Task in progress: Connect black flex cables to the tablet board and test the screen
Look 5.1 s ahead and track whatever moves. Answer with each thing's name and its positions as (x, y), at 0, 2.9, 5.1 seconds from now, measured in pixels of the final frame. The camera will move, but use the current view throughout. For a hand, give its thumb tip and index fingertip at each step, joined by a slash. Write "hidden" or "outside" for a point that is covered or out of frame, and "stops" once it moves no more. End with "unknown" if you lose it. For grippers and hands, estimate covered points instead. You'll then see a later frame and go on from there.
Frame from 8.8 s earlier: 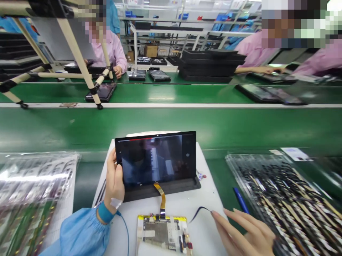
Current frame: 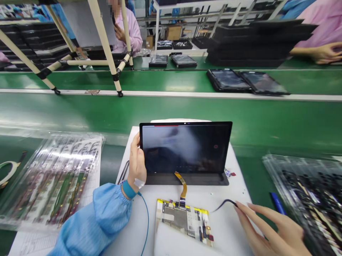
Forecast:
black flex cable: (226, 201) (220, 197) (214, 205)
right hand: (240, 205)/(237, 202) (235, 207)/(228, 200) (223, 174)/(233, 163)

